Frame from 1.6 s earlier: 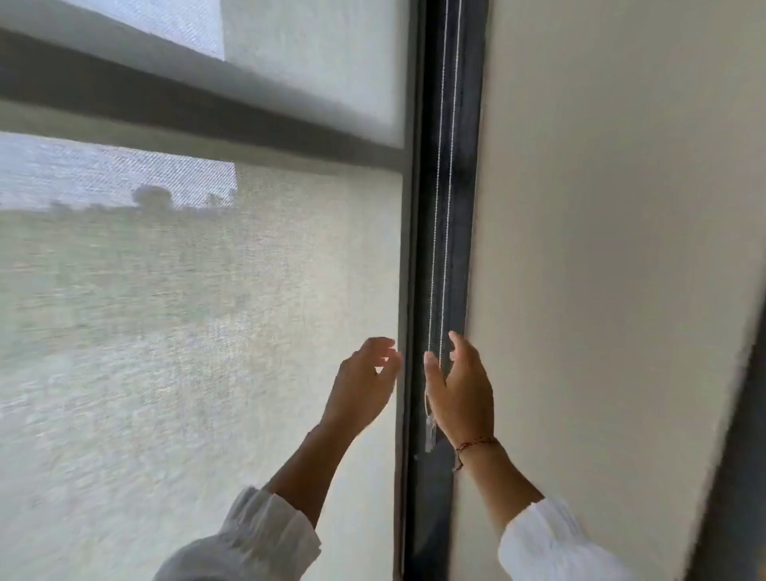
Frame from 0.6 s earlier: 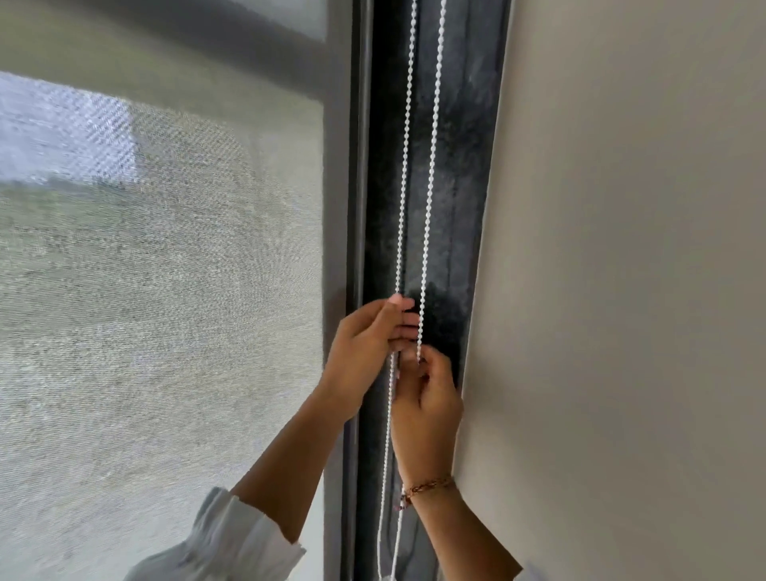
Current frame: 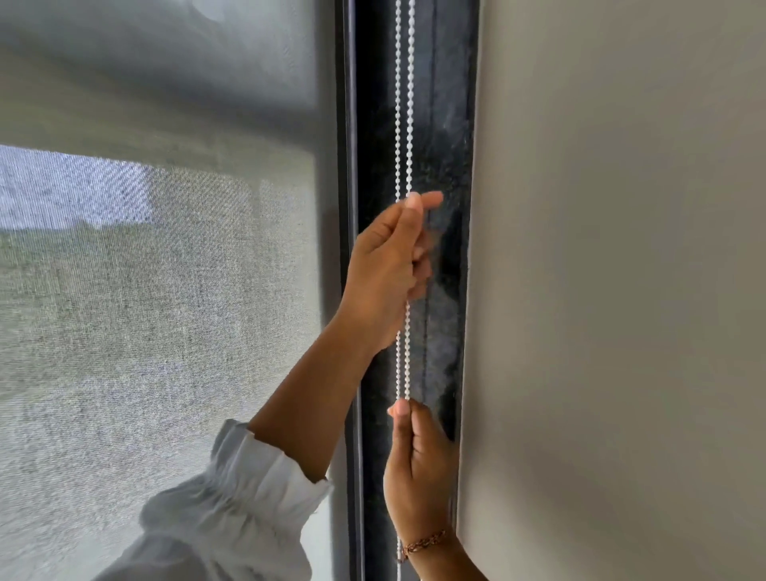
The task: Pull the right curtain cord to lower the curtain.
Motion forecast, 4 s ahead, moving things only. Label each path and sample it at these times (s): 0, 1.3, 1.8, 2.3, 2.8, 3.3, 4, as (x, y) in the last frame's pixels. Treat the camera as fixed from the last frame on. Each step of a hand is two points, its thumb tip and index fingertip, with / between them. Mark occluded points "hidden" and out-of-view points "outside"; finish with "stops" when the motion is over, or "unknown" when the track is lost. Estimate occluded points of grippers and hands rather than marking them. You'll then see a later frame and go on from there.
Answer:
white beaded blind cord: (407, 305) hidden (452, 350) hidden hidden hidden hidden
grey fabric roller blind: (170, 287) (108, 308) (75, 296) (51, 274) (17, 310) outside outside
left hand: (416, 204)/(450, 203) (407, 369)/(447, 424) (379, 367)/(472, 451) outside unknown
right hand: (407, 402)/(385, 409) (536, 106)/(454, 123) (491, 36)/(434, 20) (646, 213)/(553, 189) outside (719, 349)/(678, 320) unknown

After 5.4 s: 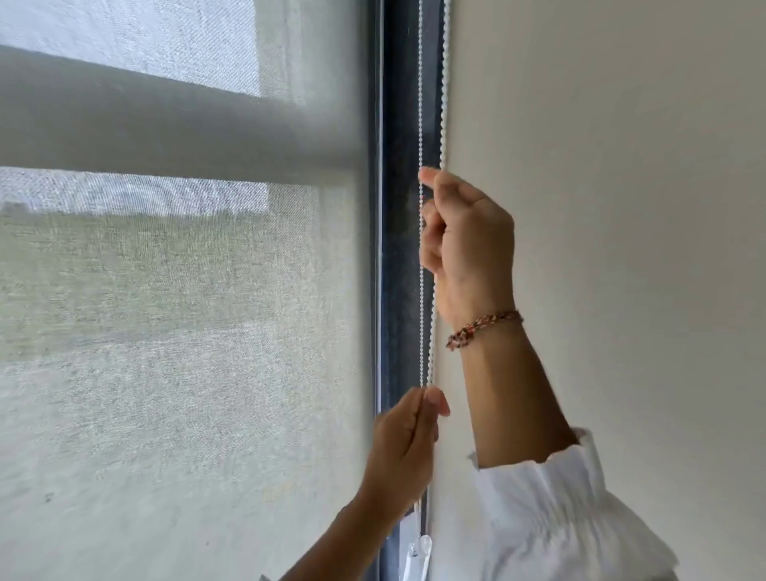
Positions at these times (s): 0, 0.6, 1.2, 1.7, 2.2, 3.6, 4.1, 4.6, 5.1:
white beaded blind cord: (434, 294) (425, 267) (410, 329) (430, 297) (439, 316) (454, 262) (443, 303) (439, 260) (440, 230)
grey fabric roller blind: (186, 287) (189, 269) (177, 286) (190, 263) (196, 272) (173, 160) (160, 140) (152, 98) (146, 83)
left hand: (434, 389)/(456, 418) (381, 206)/(431, 211) (397, 208)/(431, 232) (431, 395)/(456, 423) (416, 314)/(447, 340) (463, 341)/(485, 355) (413, 201)/(465, 215) (454, 115)/(486, 113) (441, 188)/(471, 210)
right hand: (436, 178)/(414, 172) (421, 284)/(398, 280) (421, 338)/(384, 353) (441, 162)/(417, 162) (466, 192)/(438, 189) (462, 135)/(440, 127) (465, 160)/(436, 152) (436, 332)/(408, 320) (508, 207)/(473, 199)

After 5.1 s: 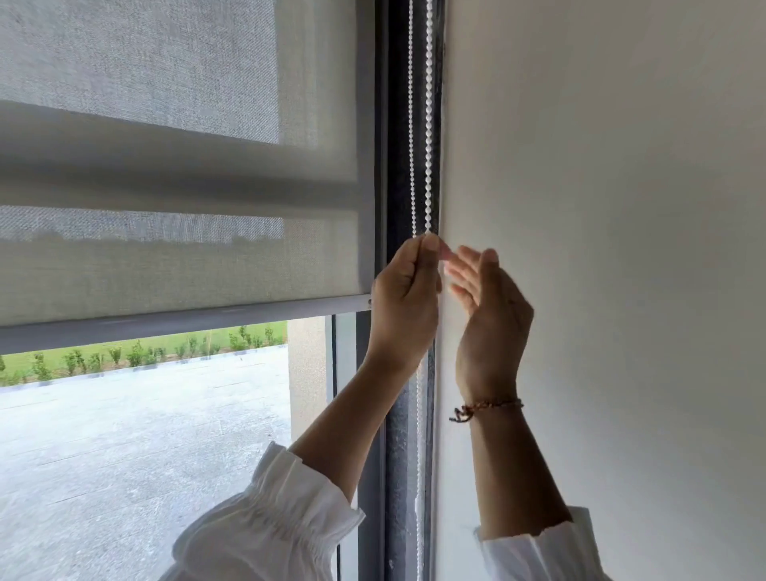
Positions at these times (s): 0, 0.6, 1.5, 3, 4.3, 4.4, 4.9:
white beaded blind cord: (427, 276) (439, 302) (439, 279) (451, 239) (463, 279) (455, 284) (424, 291)
grey fabric roller blind: (187, 165) (188, 131) (190, 93) (187, 80) (215, 95) stops
left hand: (428, 239)/(454, 259) (431, 359)/(460, 391) (440, 150)/(477, 153) (453, 257)/(467, 293) (460, 327)/(474, 328) (453, 338)/(463, 334) (426, 331)/(426, 325)
right hand: (488, 255)/(457, 247) (447, 189)/(426, 188) (431, 297)/(411, 330) (451, 148)/(430, 149) (463, 209)/(458, 201) (453, 231)/(450, 221) (417, 261)/(421, 254)

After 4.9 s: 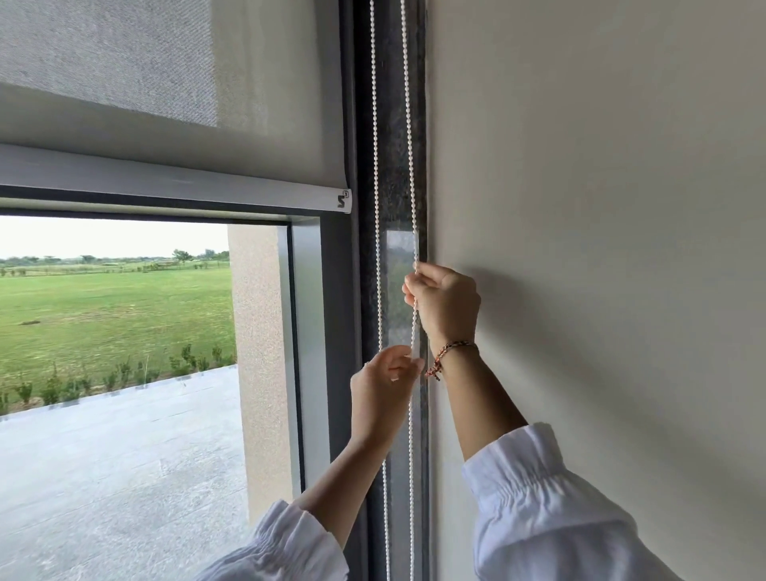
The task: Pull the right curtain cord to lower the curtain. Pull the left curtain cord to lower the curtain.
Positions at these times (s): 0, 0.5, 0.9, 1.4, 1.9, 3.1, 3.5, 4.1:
white beaded blind cord: (414, 311) (403, 293) (370, 315) (370, 315) hidden hidden hidden hidden
left hand: (419, 362)/(419, 354) (402, 364)/(406, 356) (359, 390)/(354, 364) unknown
right hand: (405, 275)/(408, 266) (403, 278)/(408, 268) (362, 311)/(380, 293) unknown

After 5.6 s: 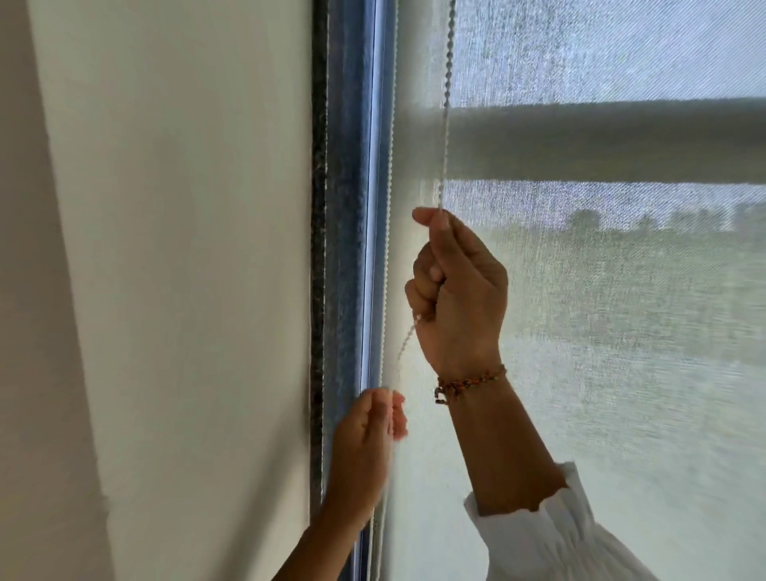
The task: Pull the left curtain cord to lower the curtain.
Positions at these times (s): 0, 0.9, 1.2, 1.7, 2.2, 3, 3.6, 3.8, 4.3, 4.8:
white beaded blind cord: (419, 314) (461, 287) (502, 311) (523, 262) (491, 273) (472, 273) (468, 278) (452, 286) (439, 251) (468, 229)
grey fabric roller blind: (574, 287) outside outside outside outside outside outside (750, 298) outside outside
left hand: (379, 388)/(406, 404) (499, 43)/(558, 72) (571, 33)/(625, 93) (558, 425)/(563, 452) (452, 235)/(515, 248) outside (492, 309)/(530, 347) (468, 338)/(504, 366) (438, 197)/(502, 209) (493, 21)/(549, 11)
right hand: (432, 225)/(410, 218) (460, 342)/(426, 341) (616, 132)/(556, 138) outside (561, 103)/(530, 72) (469, 311)/(430, 309) outside outside outside (468, 255)/(440, 251)

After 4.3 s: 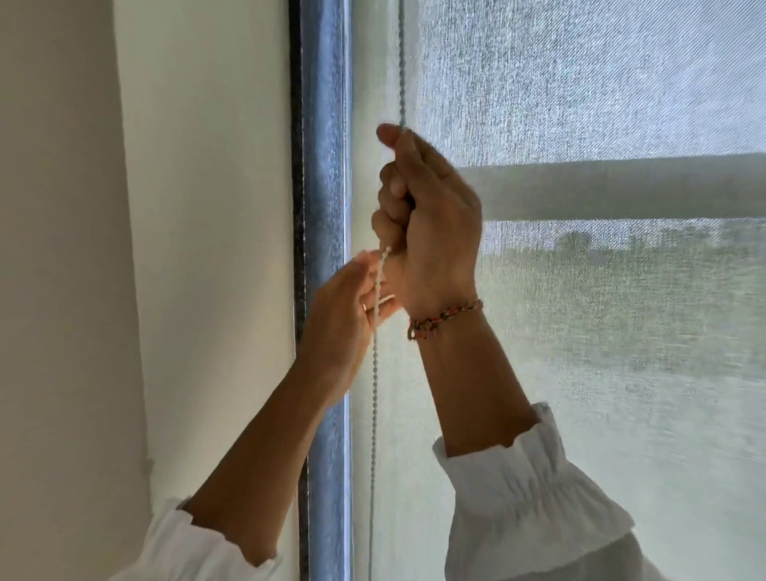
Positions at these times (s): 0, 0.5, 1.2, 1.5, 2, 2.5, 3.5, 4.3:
white beaded blind cord: (378, 287) (395, 273) (384, 276) (399, 305) (375, 297) (376, 298) (385, 315) (381, 294)
grey fabric roller blind: (560, 287) (568, 288) (545, 291) (542, 298) (540, 286) (542, 293) (527, 301) (533, 277)
left hand: (372, 253)/(407, 261) (391, 153)/(422, 148) (382, 277)/(409, 291) (396, 358)/(418, 370) (363, 223)/(411, 238) (380, 177)/(414, 185) (390, 359)/(408, 383) (373, 183)/(402, 180)
right hand: (395, 146)/(374, 135) (387, 291)/(367, 289) (431, 180)/(398, 183) (398, 174)/(376, 167) (386, 202)/(369, 201) (372, 327)/(353, 328) (381, 212)/(364, 208) (373, 323)/(361, 324)

